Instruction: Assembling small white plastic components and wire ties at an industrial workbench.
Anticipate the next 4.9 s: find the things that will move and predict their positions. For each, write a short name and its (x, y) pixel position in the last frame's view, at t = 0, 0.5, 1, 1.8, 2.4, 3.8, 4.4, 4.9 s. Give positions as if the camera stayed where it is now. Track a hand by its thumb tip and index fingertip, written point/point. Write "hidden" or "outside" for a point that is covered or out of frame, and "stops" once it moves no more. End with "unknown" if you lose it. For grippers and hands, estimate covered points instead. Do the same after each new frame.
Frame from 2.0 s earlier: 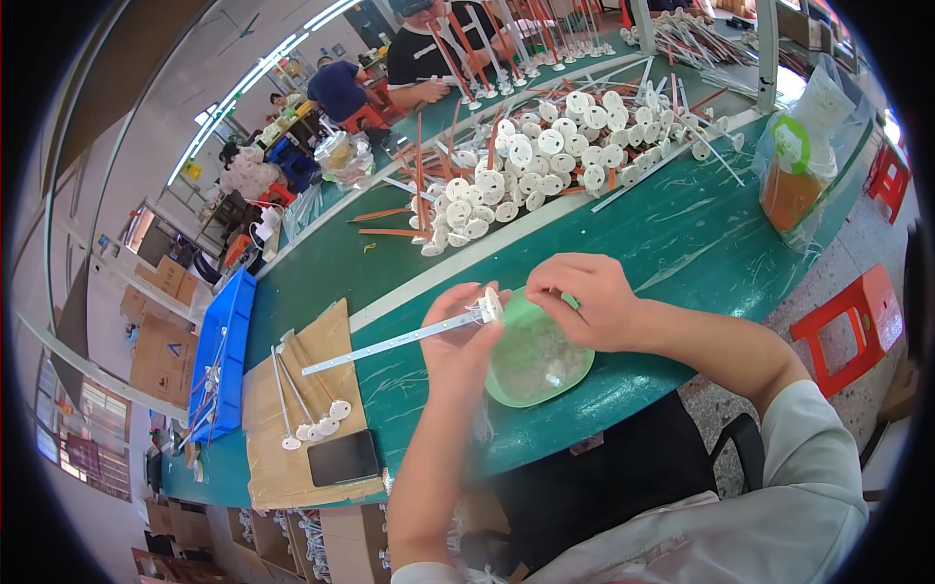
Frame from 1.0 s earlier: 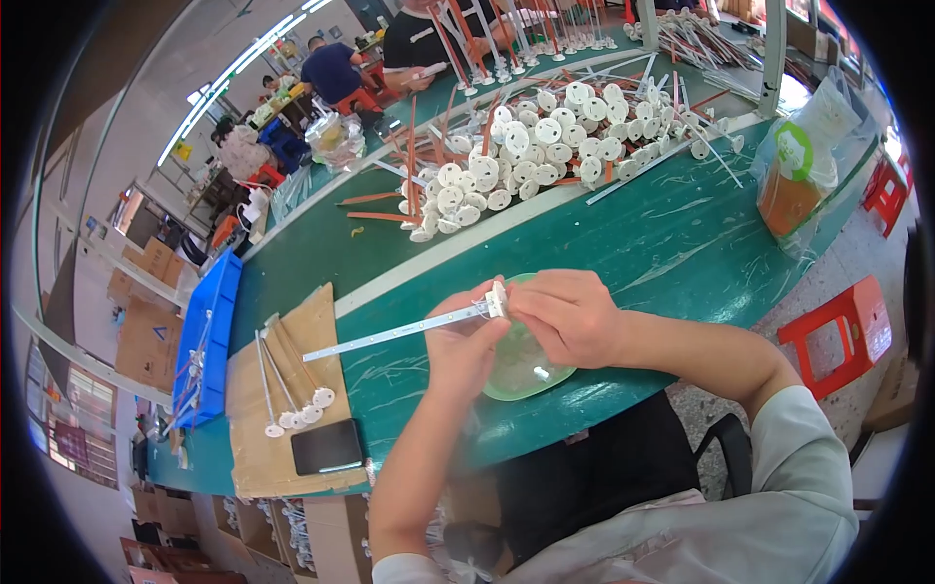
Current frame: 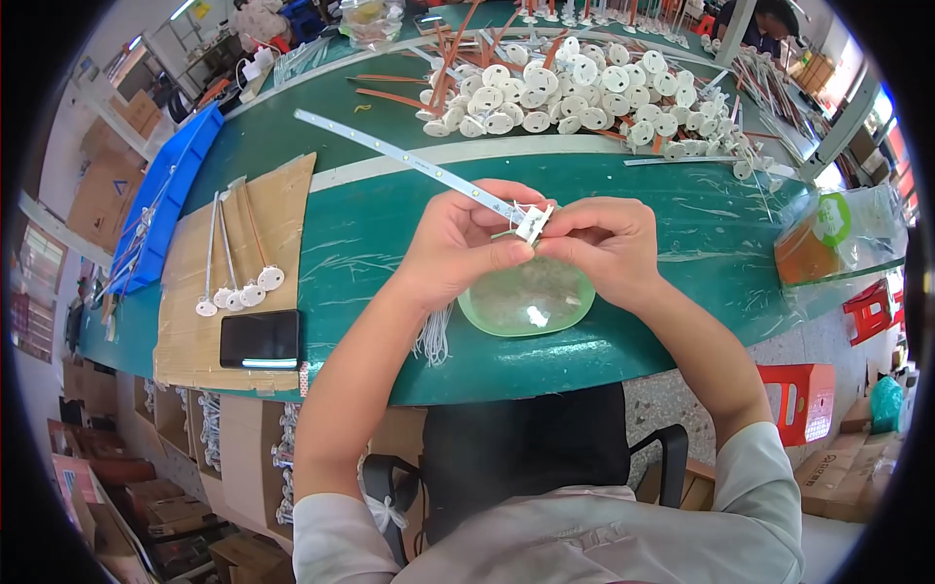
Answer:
LED strip with round white base: (435, 172) (371, 109) (215, 227) (229, 242) stops
LED strip with round white base: hidden hidden hidden hidden hidden (460, 113) (365, 117) (383, 127)
left hand: (528, 253)/(533, 187) (470, 177)/(436, 126) (219, 220)/(207, 219) (406, 144)/(398, 155) (413, 153)/(410, 167) (512, 204)/(527, 183) (497, 182)/(485, 164) (490, 176)/(469, 166)
right hand: (540, 247)/(543, 234) (575, 174)/(581, 172) (573, 163)/(579, 162) (594, 156)/(614, 173) (483, 124)/(478, 109) (539, 208)/(536, 194) (534, 190)/(536, 178) (516, 251)/(515, 243)

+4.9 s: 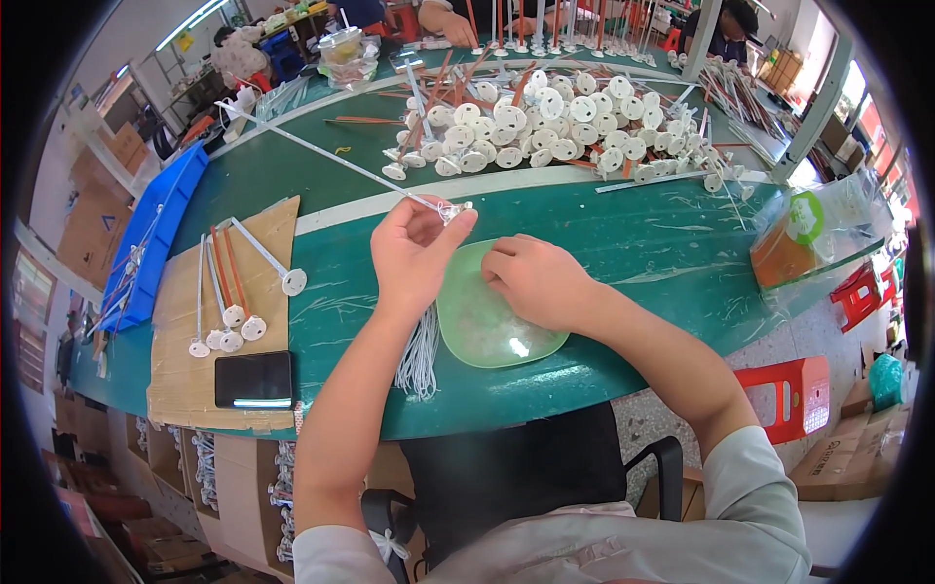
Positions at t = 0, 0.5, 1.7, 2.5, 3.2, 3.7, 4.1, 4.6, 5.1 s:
LED strip with round white base: (365, 172) (389, 179) (395, 227) (392, 220) (407, 230) (395, 225) (390, 210) (334, 134) hidden
left hand: (468, 215)/(448, 207) (448, 204)/(454, 197) (458, 241)/(449, 203) (457, 242)/(448, 204) (461, 251)/(458, 214) (462, 240)/(460, 212) (461, 251)/(460, 220) (400, 191)/(368, 148) (259, 281)/(243, 285)
right hand: (497, 285)/(496, 277) (510, 232)/(505, 224) (499, 248)/(499, 241) (495, 252)/(488, 240) (500, 255)/(504, 249) (496, 249)/(497, 240) (495, 259)/(494, 252) (502, 226)/(496, 224) (539, 229)/(533, 235)

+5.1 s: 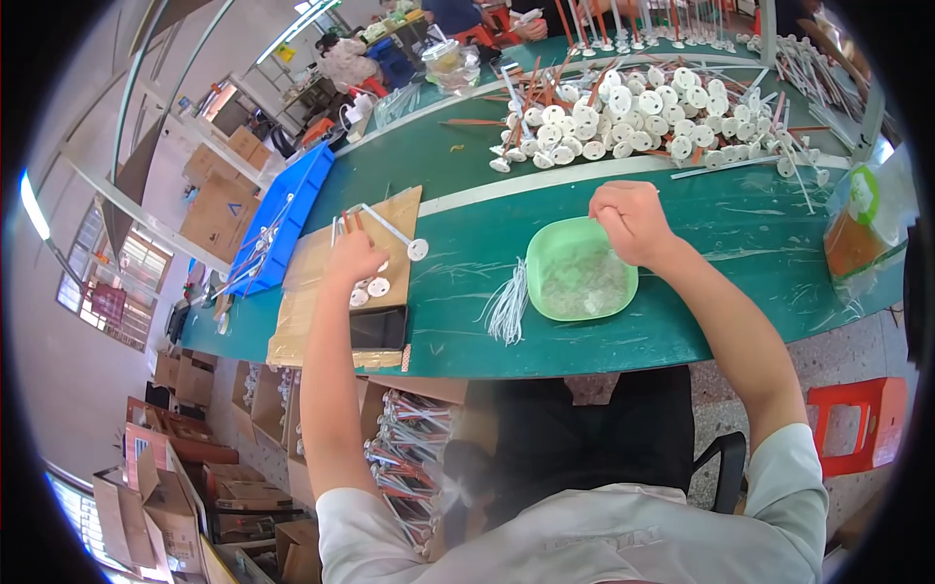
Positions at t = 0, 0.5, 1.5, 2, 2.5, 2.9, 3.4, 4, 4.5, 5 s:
LED strip with round white base: hidden hidden hidden (494, 119) (554, 150) (533, 155) (536, 148) (457, 156) (475, 156) (485, 172)
left hand: (382, 254)/(368, 257) (423, 251)/(407, 252) (476, 175)/(490, 194) (502, 172)/(513, 197) (570, 212)/(589, 206) (576, 231)/(581, 212) (575, 247)/(575, 199) (532, 193)/(528, 175) (551, 203)/(545, 185) (528, 206)/(534, 175)
right hand: (606, 208)/(603, 215) (599, 219)/(603, 223) (509, 171)/(501, 163) (516, 172)/(510, 157) (575, 237)/(586, 215) (588, 237)/(585, 218) (591, 236)/(581, 226) (586, 250)/(577, 245) (591, 259)/(580, 259) (568, 220)/(564, 215)

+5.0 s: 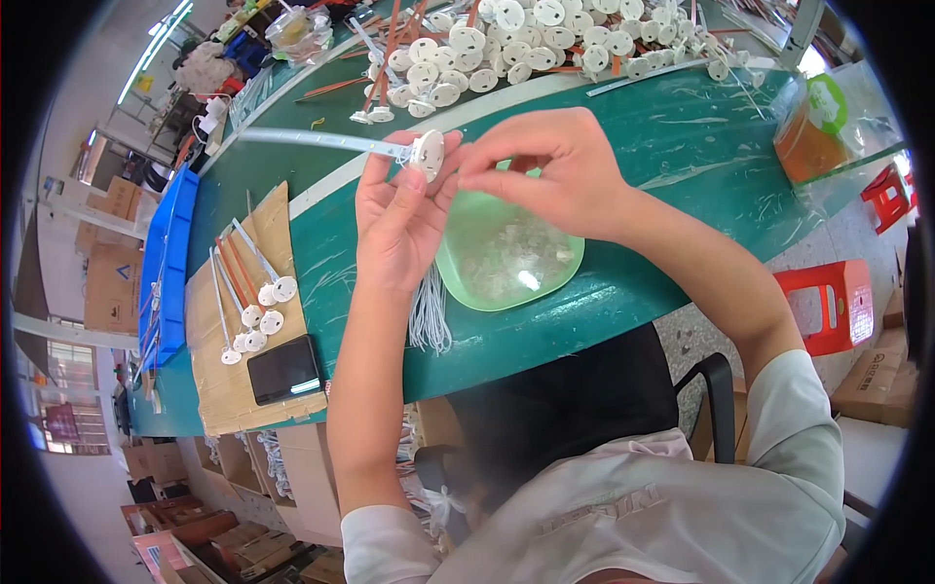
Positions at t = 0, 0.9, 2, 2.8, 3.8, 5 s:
LED strip with round white base: (348, 143) (354, 169) (364, 175) (359, 169) (211, 275) (240, 254)
left hand: (418, 172)/(416, 129) (435, 192)/(440, 140) (444, 185)/(451, 138) (444, 171)/(448, 134) (201, 259)/(199, 246) (247, 297)/(246, 291)

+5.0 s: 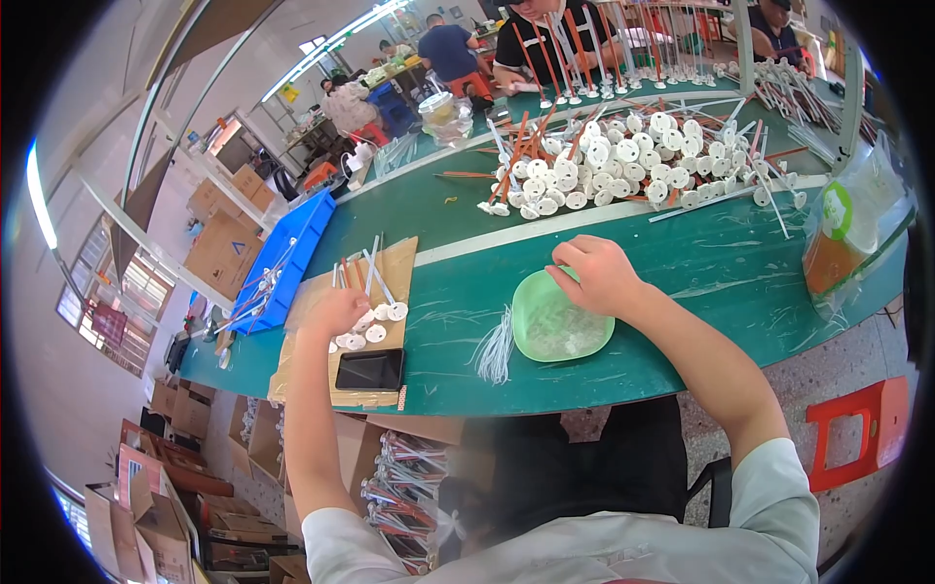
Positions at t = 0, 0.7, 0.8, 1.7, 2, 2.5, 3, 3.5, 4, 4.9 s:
LED strip with round white base: hidden hidden hidden (543, 192) (536, 191) (525, 202) (505, 219) (460, 216) (476, 216) (492, 250)
left hand: (364, 306)/(364, 302) (506, 236)/(500, 253) (499, 236)/(497, 255) (544, 255)/(575, 254) (551, 275)/(557, 251) (537, 273)/(551, 250) (542, 280)/(549, 251) (523, 254)/(514, 229) (533, 267)/(530, 237) (529, 270)/(524, 237)
right hand: (556, 269)/(563, 264) (577, 248)/(603, 267) (586, 234)/(605, 249) (563, 264)/(575, 256) (566, 275)/(559, 259) (570, 274)/(560, 261) (567, 273)/(557, 265) (586, 299)/(579, 292) (591, 320)/(586, 314) (558, 270)/(551, 259)

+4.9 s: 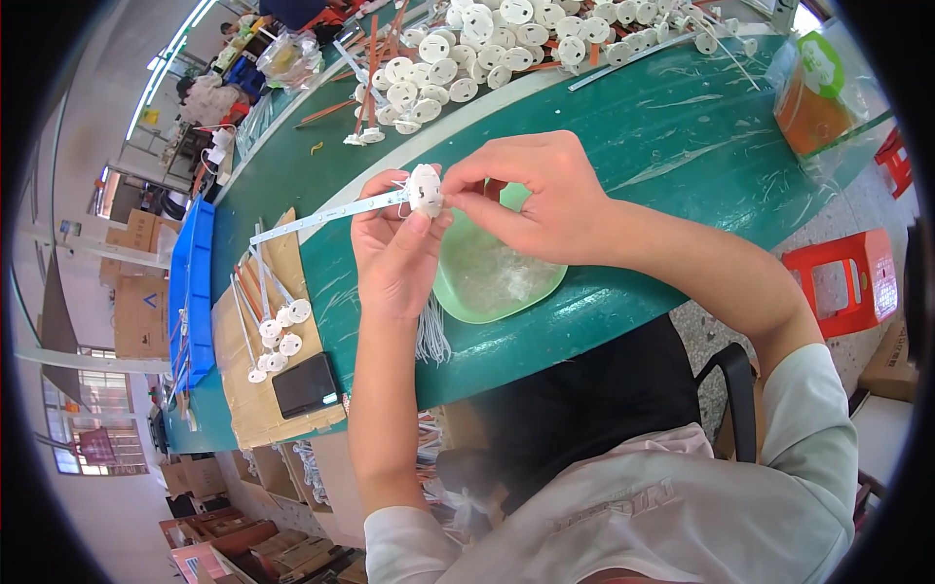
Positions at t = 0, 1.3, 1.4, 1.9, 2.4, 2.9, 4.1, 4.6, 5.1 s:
LED strip with round white base: (355, 207) (350, 204) (347, 204) (364, 220) (352, 222) (338, 217) (255, 275) (253, 292) (253, 292)
left hand: (419, 212)/(397, 167) (415, 214)/(400, 176) (419, 220)/(404, 178) (430, 226)/(420, 169) (446, 226)/(436, 176) (439, 235)/(433, 182) (272, 291)/(262, 295) (368, 162)/(369, 190) (374, 171)/(388, 194)
right hand: (462, 199)/(444, 187) (463, 217)/(449, 209) (465, 217)/(448, 209) (465, 207)/(463, 195) (469, 210)/(459, 198) (470, 215)/(458, 211) (484, 208)/(483, 201) (486, 218)/(486, 213) (499, 222)/(497, 220)

